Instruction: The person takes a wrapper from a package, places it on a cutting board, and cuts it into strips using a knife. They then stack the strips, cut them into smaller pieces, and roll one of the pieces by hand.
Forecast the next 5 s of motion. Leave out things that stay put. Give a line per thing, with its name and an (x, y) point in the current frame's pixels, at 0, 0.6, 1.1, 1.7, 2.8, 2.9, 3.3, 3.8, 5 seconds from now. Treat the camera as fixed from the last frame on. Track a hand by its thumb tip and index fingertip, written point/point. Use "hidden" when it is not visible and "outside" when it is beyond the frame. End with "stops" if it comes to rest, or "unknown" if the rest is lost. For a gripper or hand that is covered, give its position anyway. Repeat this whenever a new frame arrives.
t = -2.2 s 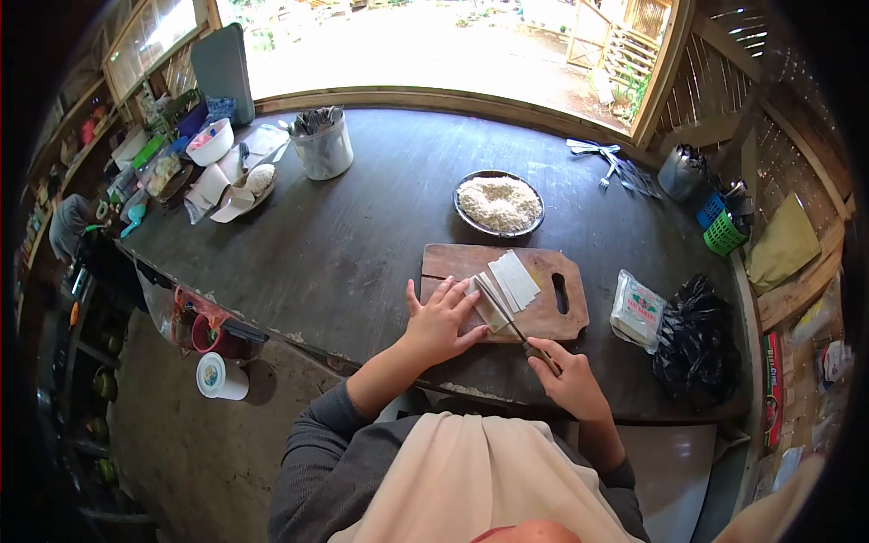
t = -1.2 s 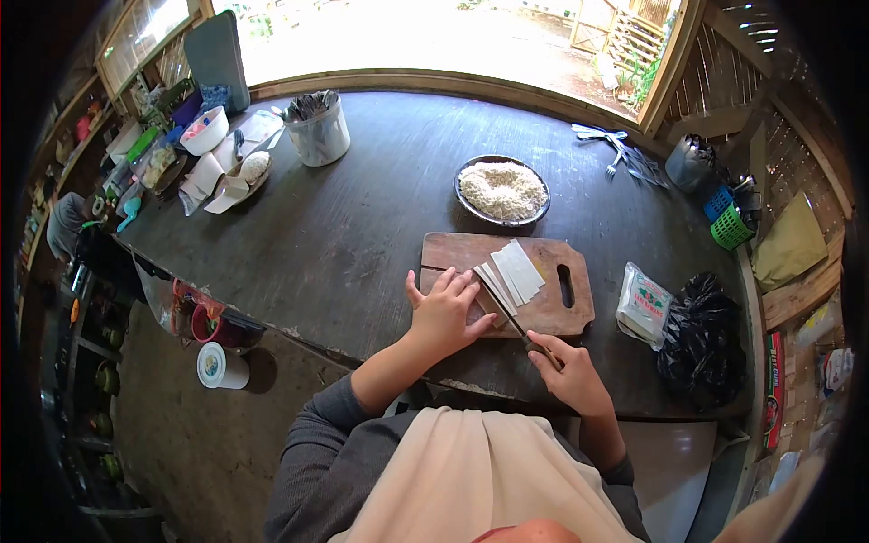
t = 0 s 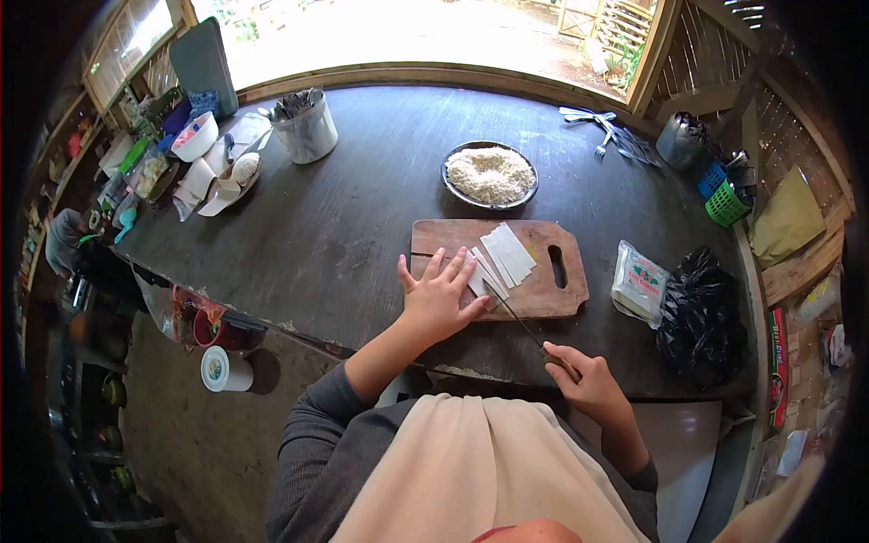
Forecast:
wooden-handled knife: (531, 334) (540, 349) (535, 342) (506, 316) (511, 321) (510, 319) (508, 316) (524, 341) (562, 246)
left hand: (485, 297)/(469, 256) (487, 316)/(487, 290) (479, 303)/(471, 277) (475, 298)/(458, 268) (476, 299)/(462, 271) (476, 300)/(464, 274) (479, 306)/(473, 295) (484, 310)/(475, 285) (496, 248)/(516, 218)
right hand: (551, 367)/(550, 345) (558, 382)/(559, 359) (555, 379)/(556, 357) (522, 343)/(520, 320) (527, 350)/(527, 328) (526, 347)/(525, 325) (524, 345)/(522, 321) (542, 371)/(541, 349) (566, 278)/(574, 257)

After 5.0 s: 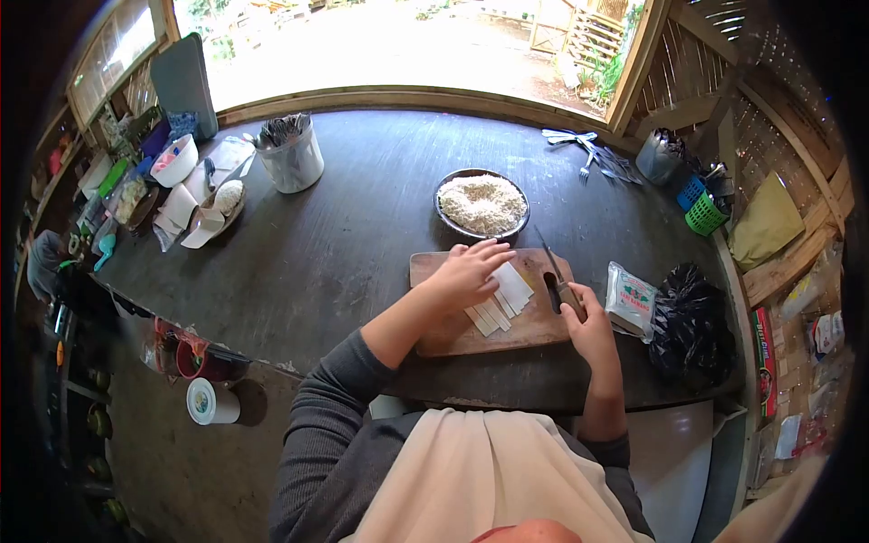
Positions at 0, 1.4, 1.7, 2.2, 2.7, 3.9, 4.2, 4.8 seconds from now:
white wrapper strips: (500, 297) (482, 302) (481, 307) (475, 313) stops
left hand: (494, 279)/(514, 248) (460, 316)/(476, 279) (459, 312)/(472, 289) (459, 310)/(459, 305) (459, 300)/(463, 300) (463, 308)/(466, 301) (462, 304)/(458, 303) (451, 319)/(458, 307)
right hand: (563, 304)/(570, 283) (490, 325)/(489, 279) (488, 324)/(483, 288) (489, 325)/(482, 311) (491, 313)/(486, 301) (489, 316)/(488, 304) (491, 306)/(489, 301) (485, 330)/(488, 318)

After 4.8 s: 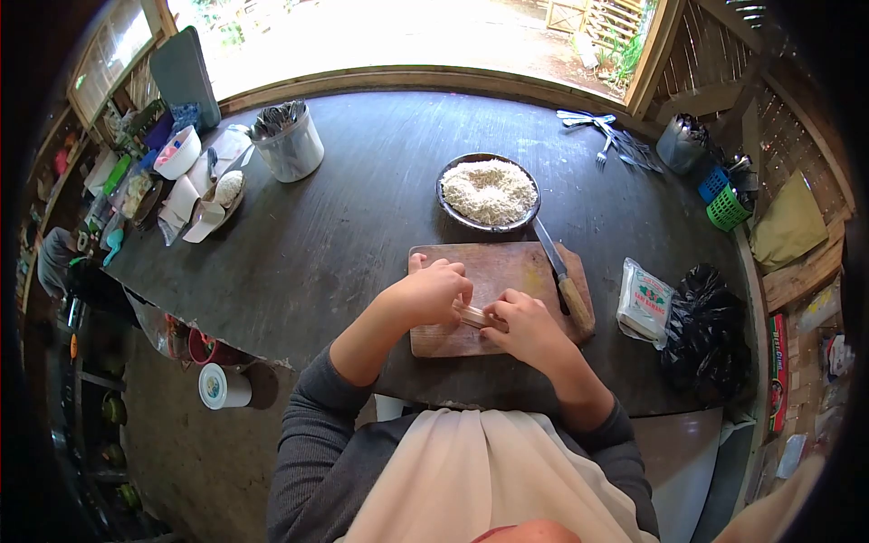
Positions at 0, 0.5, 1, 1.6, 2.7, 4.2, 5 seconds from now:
white wrapper strips: (474, 316) (476, 321) (469, 322) (473, 324) (491, 278) stops
left hand: (450, 319)/(458, 306) (452, 321)/(458, 310) (453, 322)/(454, 313) (448, 320)/(457, 316) (475, 278)/(479, 276) (465, 273)/(467, 269) (468, 272)/(468, 268)
right hand: (486, 331)/(490, 318) (485, 330)/(486, 316) (484, 332)/(485, 322) (484, 330)/(483, 321) (502, 283)/(503, 281) (516, 289)/(515, 277) (517, 285)/(514, 278)

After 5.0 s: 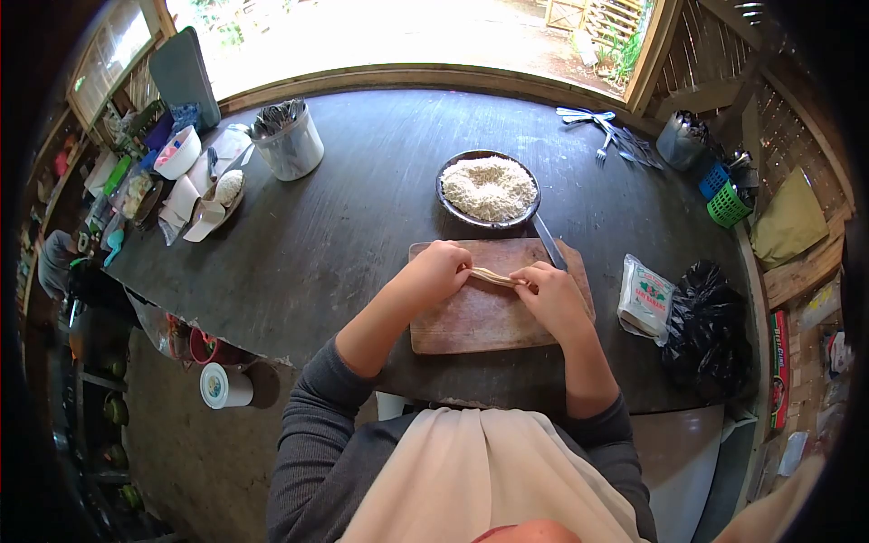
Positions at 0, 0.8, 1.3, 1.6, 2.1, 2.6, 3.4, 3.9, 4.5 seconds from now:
left hand: (469, 268)/(468, 265) (460, 269)/(467, 264) (468, 271)/(472, 266) (469, 268)/(472, 262) (459, 283)/(459, 282) (470, 291)/(474, 284) (448, 281)/(458, 273) stops

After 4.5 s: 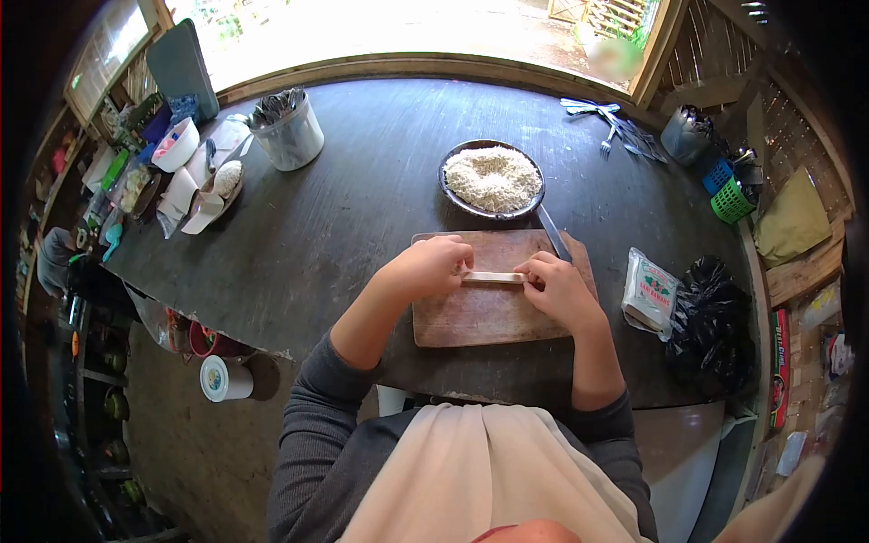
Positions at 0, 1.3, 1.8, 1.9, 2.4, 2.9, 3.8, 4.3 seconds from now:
white wrapper strips: (493, 277) (497, 290) (499, 298) (499, 297) (497, 298) (509, 296) (525, 295) (533, 296)
left hand: (454, 273)/(464, 266) (467, 300)/(478, 280) (467, 303)/(476, 290) (468, 303)/(475, 292) (469, 300)/(472, 295) (501, 293)/(506, 273) (522, 300)/(527, 296) (530, 302)/(534, 297)
right hand: (528, 280)/(520, 271) (527, 289)/(522, 283) (529, 296)/(522, 289) (530, 295)/(523, 289) (529, 295)/(522, 290) (568, 272)/(570, 251) (579, 275)/(577, 257) (579, 276)/(571, 254)

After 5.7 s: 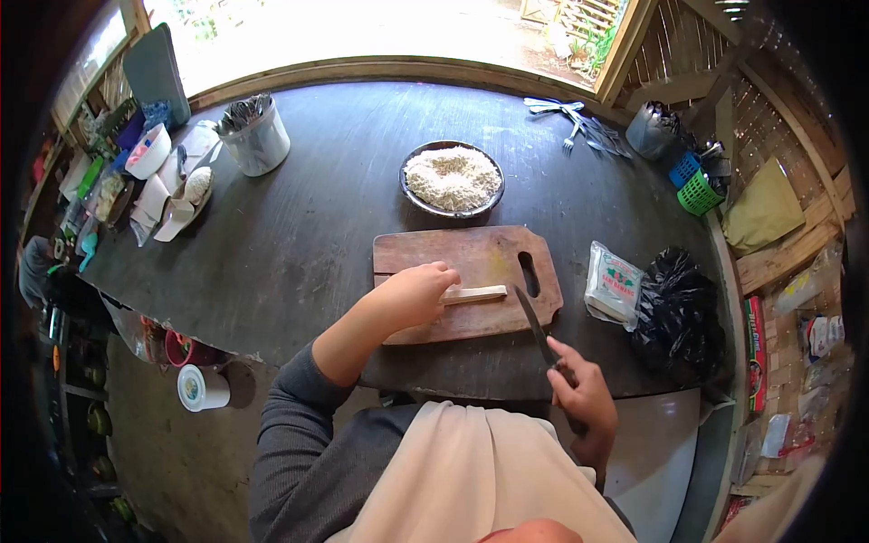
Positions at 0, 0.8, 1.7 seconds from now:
right hand: (551, 372)/(548, 339) (532, 376)/(532, 342) (537, 377)/(537, 342)

